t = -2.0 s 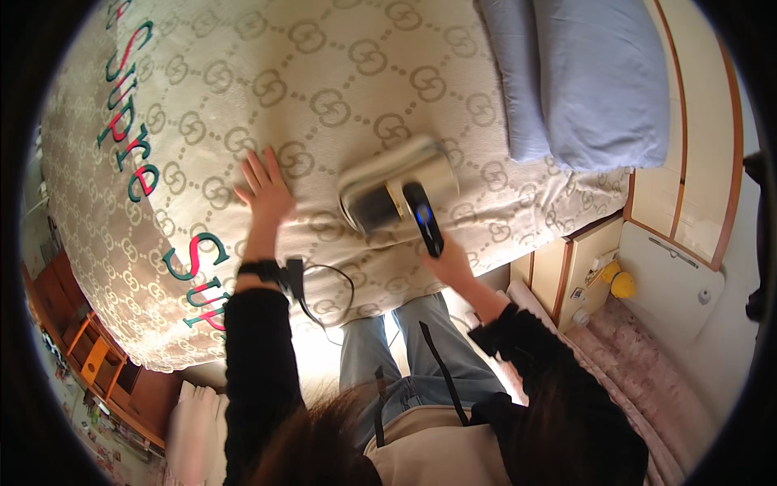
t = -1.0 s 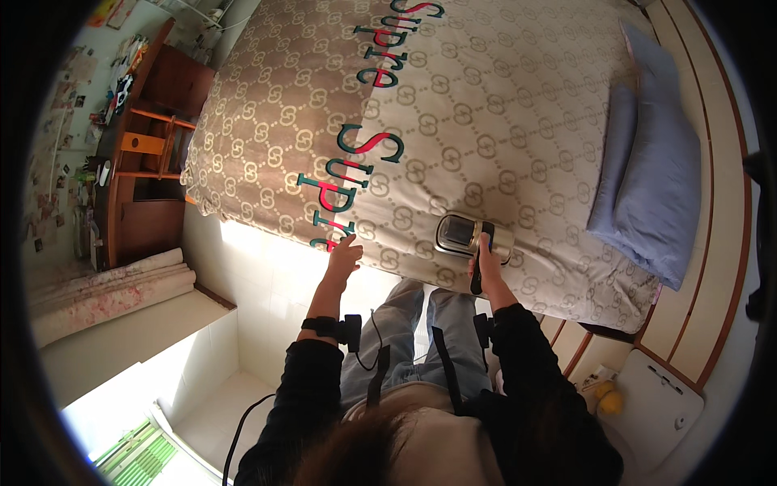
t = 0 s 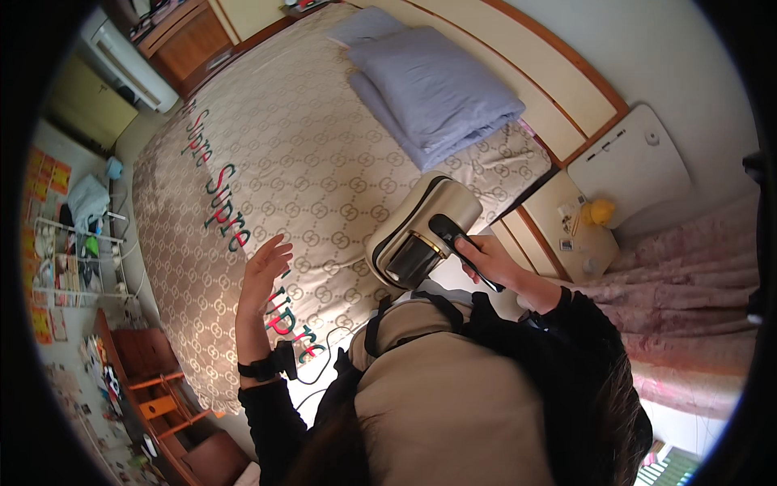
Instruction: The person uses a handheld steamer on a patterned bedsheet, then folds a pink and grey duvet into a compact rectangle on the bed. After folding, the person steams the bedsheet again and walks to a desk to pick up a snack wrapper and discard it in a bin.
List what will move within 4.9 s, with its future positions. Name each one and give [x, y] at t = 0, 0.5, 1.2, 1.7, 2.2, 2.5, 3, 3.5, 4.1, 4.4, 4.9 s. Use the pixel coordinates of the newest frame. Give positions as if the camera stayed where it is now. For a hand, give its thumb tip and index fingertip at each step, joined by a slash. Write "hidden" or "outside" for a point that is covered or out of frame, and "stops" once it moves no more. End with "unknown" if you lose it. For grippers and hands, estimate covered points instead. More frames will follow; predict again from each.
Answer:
silver handheld steamer with black handle: [424, 233] [473, 222] [540, 159] [536, 116] [526, 134] [523, 134] [518, 142] hidden hidden hidden hidden
left hand: [282, 258]/[281, 237] [320, 222]/[324, 204] [419, 167]/[414, 167] [446, 164]/[439, 168] [434, 172]/[427, 175] [424, 185]/[416, 187] [356, 307]/[346, 300] [423, 417]/[407, 408] [337, 429]/[326, 421] [326, 453]/[311, 446] outside
right hand: [457, 240]/[466, 265] [473, 254]/[473, 248] [513, 205]/[515, 213] [520, 143]/[521, 149] [512, 150]/[511, 161] [506, 157]/[506, 164] [422, 196]/[419, 199] [431, 270]/[428, 267] [146, 337]/[143, 336] unknown

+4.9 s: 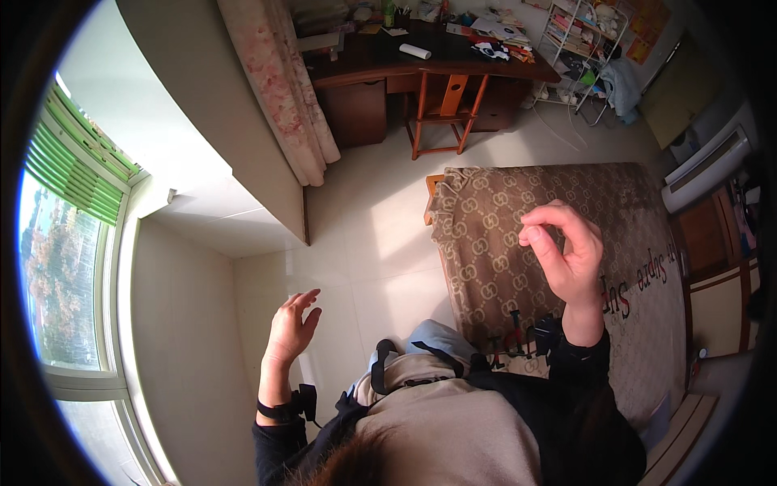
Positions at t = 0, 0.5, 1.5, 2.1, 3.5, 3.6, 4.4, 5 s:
left hand: [320, 313]/[321, 292] [348, 144]/[352, 127] [452, 46]/[457, 47] [520, 60]/[520, 62] stops
right hand: [532, 230]/[531, 220] [492, 109]/[490, 107] [483, 49]/[484, 49] [550, 64]/[550, 64] [532, 65]/[533, 68] [533, 64]/[534, 67] [530, 57]/[526, 51] [533, 57]/[533, 57]

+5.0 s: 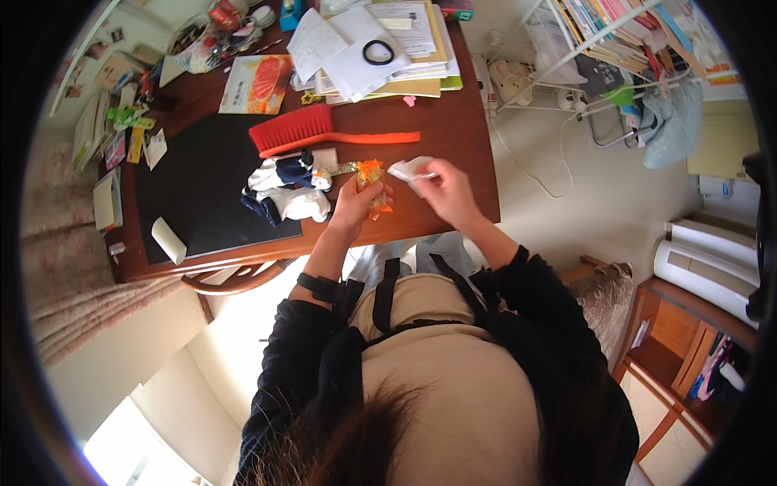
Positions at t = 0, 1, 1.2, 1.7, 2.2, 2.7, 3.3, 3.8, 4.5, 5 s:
narrow orange and silver snack wrapper: [365, 173] [622, 210] [648, 218] [700, 232] [720, 211] [724, 171] [697, 138] [679, 124] hidden hidden
wide orange snack wrapper: [379, 202] [615, 233] [643, 232] [699, 240] [722, 215] [726, 174] [699, 140] [681, 126] hidden hidden
crumpled white tissue: [410, 169] [619, 222] [643, 225] [694, 237] [717, 208] [721, 168] hidden hidden hidden hidden
left hand: [380, 183]/[384, 176] [618, 211]/[615, 218] [644, 218]/[641, 225] [694, 234]/[690, 239] [720, 217]/[716, 216] [723, 173]/[720, 173] [707, 138]/[701, 136] [696, 139]/[692, 138] [703, 154]/[702, 154] [723, 210]/[721, 206]
right hand: [418, 181]/[420, 175] [613, 241]/[631, 228] [637, 238]/[648, 229] [693, 242]/[696, 241] [715, 217]/[715, 215] [724, 176]/[721, 172] [695, 140]/[694, 142] [678, 128]/[678, 130] [701, 151]/[701, 153] [733, 174]/[732, 174]

